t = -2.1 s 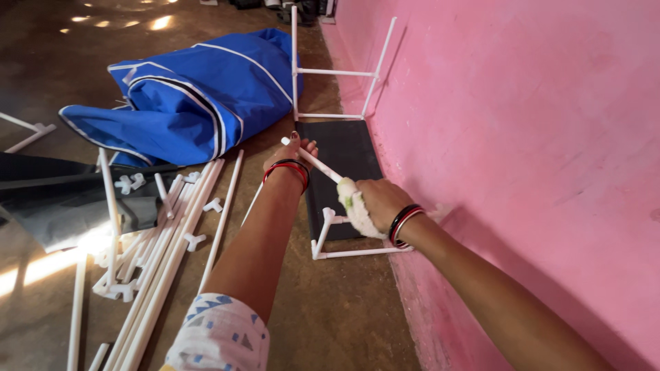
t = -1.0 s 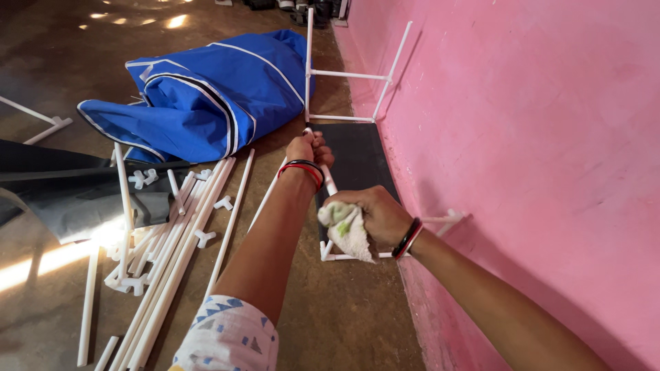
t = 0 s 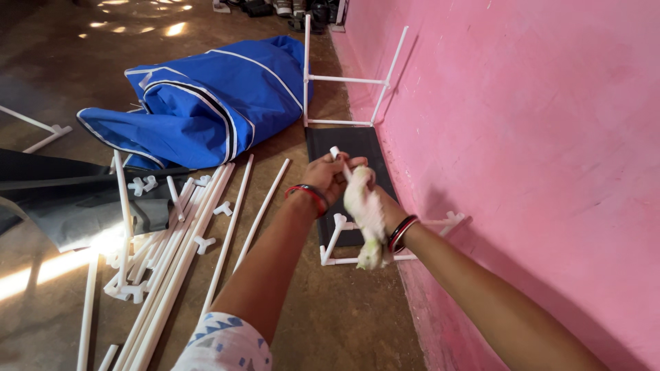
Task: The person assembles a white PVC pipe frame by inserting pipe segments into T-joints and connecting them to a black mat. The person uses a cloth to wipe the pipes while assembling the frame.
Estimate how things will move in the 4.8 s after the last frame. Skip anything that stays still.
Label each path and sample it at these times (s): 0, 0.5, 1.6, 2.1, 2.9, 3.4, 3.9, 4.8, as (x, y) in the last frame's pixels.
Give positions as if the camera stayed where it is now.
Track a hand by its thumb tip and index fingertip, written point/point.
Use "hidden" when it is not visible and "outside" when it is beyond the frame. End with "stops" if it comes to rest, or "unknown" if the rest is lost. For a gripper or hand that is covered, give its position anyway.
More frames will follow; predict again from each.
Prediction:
white cloth with green pattern: (365, 211) (361, 214) (407, 188) (403, 181) (414, 192) (391, 180) (352, 188) (378, 244)
short white PVC pipe: (346, 172) (349, 176) (408, 185) (405, 175) (406, 211) (382, 207) (355, 210) (392, 187)
left hand: (343, 159)/(347, 157) (353, 163)/(353, 167) (394, 227)/(393, 227) (370, 201)/(374, 195) (403, 228)/(412, 245) (374, 233)/(369, 246) (355, 237)/(351, 236) (352, 220)/(349, 210)
right hand: (351, 193)/(350, 189) (350, 199)/(354, 193) (410, 166)/(403, 173) (416, 159)/(420, 149) (424, 161)/(420, 168) (400, 175)/(400, 181) (371, 169)/(371, 157) (369, 194)/(360, 201)

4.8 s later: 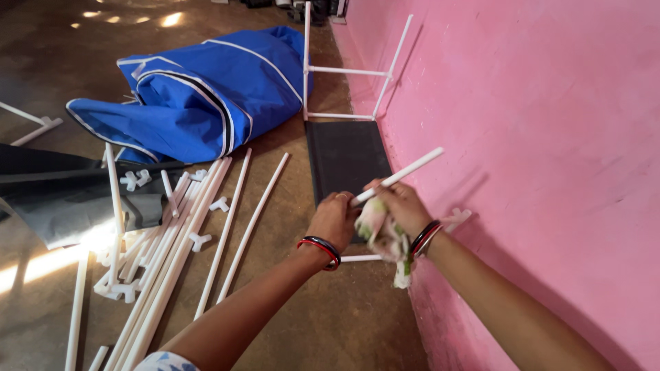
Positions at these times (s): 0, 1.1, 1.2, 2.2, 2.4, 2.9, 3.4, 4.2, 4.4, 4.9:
white cloth with green pattern: (384, 234) (382, 243) (381, 242) (363, 235) (363, 233) (362, 238) (359, 246) (371, 260) (339, 276) (233, 243)
short white PVC pipe: (398, 176) (382, 191) (381, 189) (350, 173) (350, 171) (349, 175) (347, 179) (352, 171) stops
left hand: (356, 210)/(354, 200) (346, 220)/(344, 209) (346, 220)/(345, 209) (348, 219)/(348, 211) (347, 219)/(347, 211) (345, 221)/(345, 208) (341, 226)/(339, 206) (310, 246)/(306, 238) (239, 245)/(244, 233) (167, 234)/(174, 219)
right hand: (375, 184)/(364, 190) (361, 201)/(355, 201) (360, 201)/(355, 202) (341, 199)/(344, 197) (342, 200)/(344, 197) (340, 202)/(342, 199) (340, 213)/(343, 200) (344, 226)/(357, 207) (315, 237)/(335, 227) (228, 223)/(242, 208)

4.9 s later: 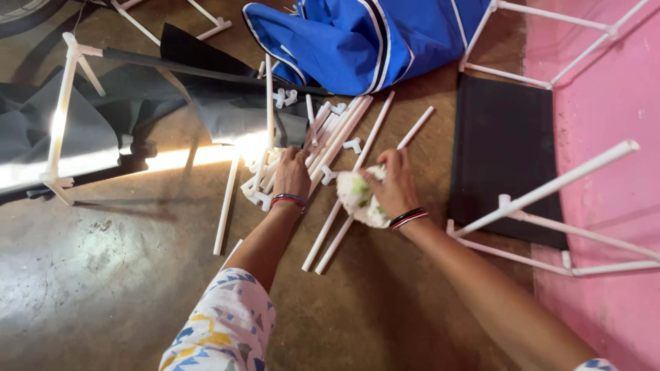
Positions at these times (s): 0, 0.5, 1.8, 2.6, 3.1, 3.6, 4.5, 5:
white cloth with green pattern: (361, 196) (356, 204) (444, 196) (446, 190) (453, 186) (435, 198) (443, 222) (500, 223)
short white PVC pipe: hidden hidden (426, 223) (433, 227) (436, 226) (439, 194) (459, 244) (456, 215)
left hand: (300, 163)/(310, 151) (316, 140)/(307, 133) (416, 251)/(414, 260) (426, 259)/(414, 242) (424, 261)/(417, 252) (420, 241)/(420, 236) (443, 189)/(463, 175) (411, 224)/(421, 221)
right hand: (363, 175)/(381, 164) (364, 203)/(360, 194) (437, 172)/(437, 174) (453, 165)/(436, 178) (452, 167)/(440, 165) (433, 182)/(428, 178) (431, 215)/(427, 202) (482, 206)/(481, 207)

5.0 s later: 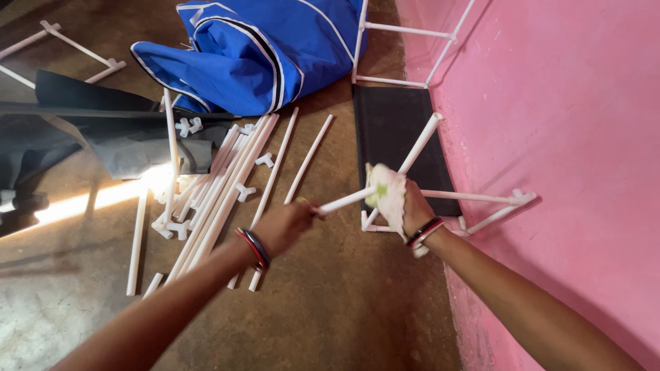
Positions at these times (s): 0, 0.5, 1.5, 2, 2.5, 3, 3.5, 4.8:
white cloth with green pattern: (388, 197) (377, 184) (348, 195) (349, 195) (339, 193) (339, 187) (351, 195) (350, 217)
short white PVC pipe: (353, 199) (350, 207) (335, 202) (335, 179) (345, 180) (349, 169) (363, 156) (332, 213)
left hand: (318, 216)/(327, 212) (330, 219)/(342, 233) (321, 213)/(324, 228) (317, 210)/(323, 224) (333, 216)/(336, 216) (338, 211)/(340, 214) (324, 205)/(324, 200) (302, 212)/(304, 211)
right hand: (371, 186)/(371, 188) (364, 174)/(367, 178) (335, 182)/(332, 177) (343, 163)/(330, 175) (347, 163)/(328, 177) (338, 162)/(328, 171) (356, 174)/(346, 177) (361, 224)/(369, 223)

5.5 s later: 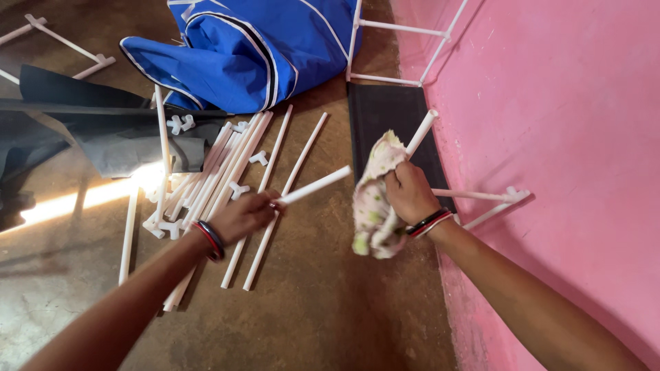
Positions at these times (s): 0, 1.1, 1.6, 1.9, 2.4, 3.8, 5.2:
white cloth with green pattern: (376, 196) (348, 168) (351, 167) (349, 172) (352, 166) (355, 161) (336, 221)
short white PVC pipe: (307, 190) (354, 193) (345, 195) (350, 197) (343, 199) (351, 199) (341, 197)
left hand: (277, 203)/(284, 211) (340, 213)/(342, 214) (340, 210)/(347, 216) (339, 210)/(341, 208) (343, 199)/(353, 214) (340, 211)/(343, 213) (329, 172)/(326, 163)
right hand: (385, 175)/(386, 178) (376, 148)/(364, 158) (383, 150)/(372, 154) (379, 149)/(370, 152) (382, 150)/(372, 151) (383, 146)/(382, 139) (342, 209)/(351, 218)

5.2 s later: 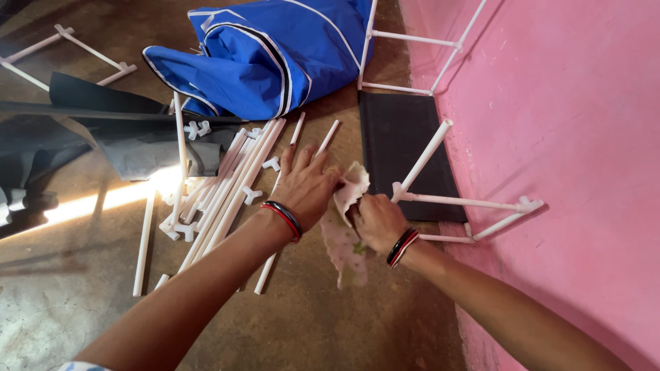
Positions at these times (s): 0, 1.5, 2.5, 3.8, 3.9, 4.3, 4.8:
white cloth with green pattern: (345, 222) (355, 177) (380, 228) (373, 180) (371, 183) (356, 183) (371, 193)
short white PVC pipe: (351, 198) (365, 201) (357, 194) (363, 216) (370, 214) (364, 199) (366, 179)
left hand: (339, 173)/(336, 164) (355, 227)/(356, 235) (325, 191)/(328, 184) (352, 212)/(357, 235) (363, 213)/(364, 236) (353, 197)/(364, 220) (365, 219)/(366, 218)
right hand: (351, 210)/(360, 219) (368, 165)/(356, 164) (387, 196)/(382, 197) (382, 195)/(390, 175) (393, 177)/(391, 165) (370, 183)/(364, 179) (374, 207)/(371, 198)

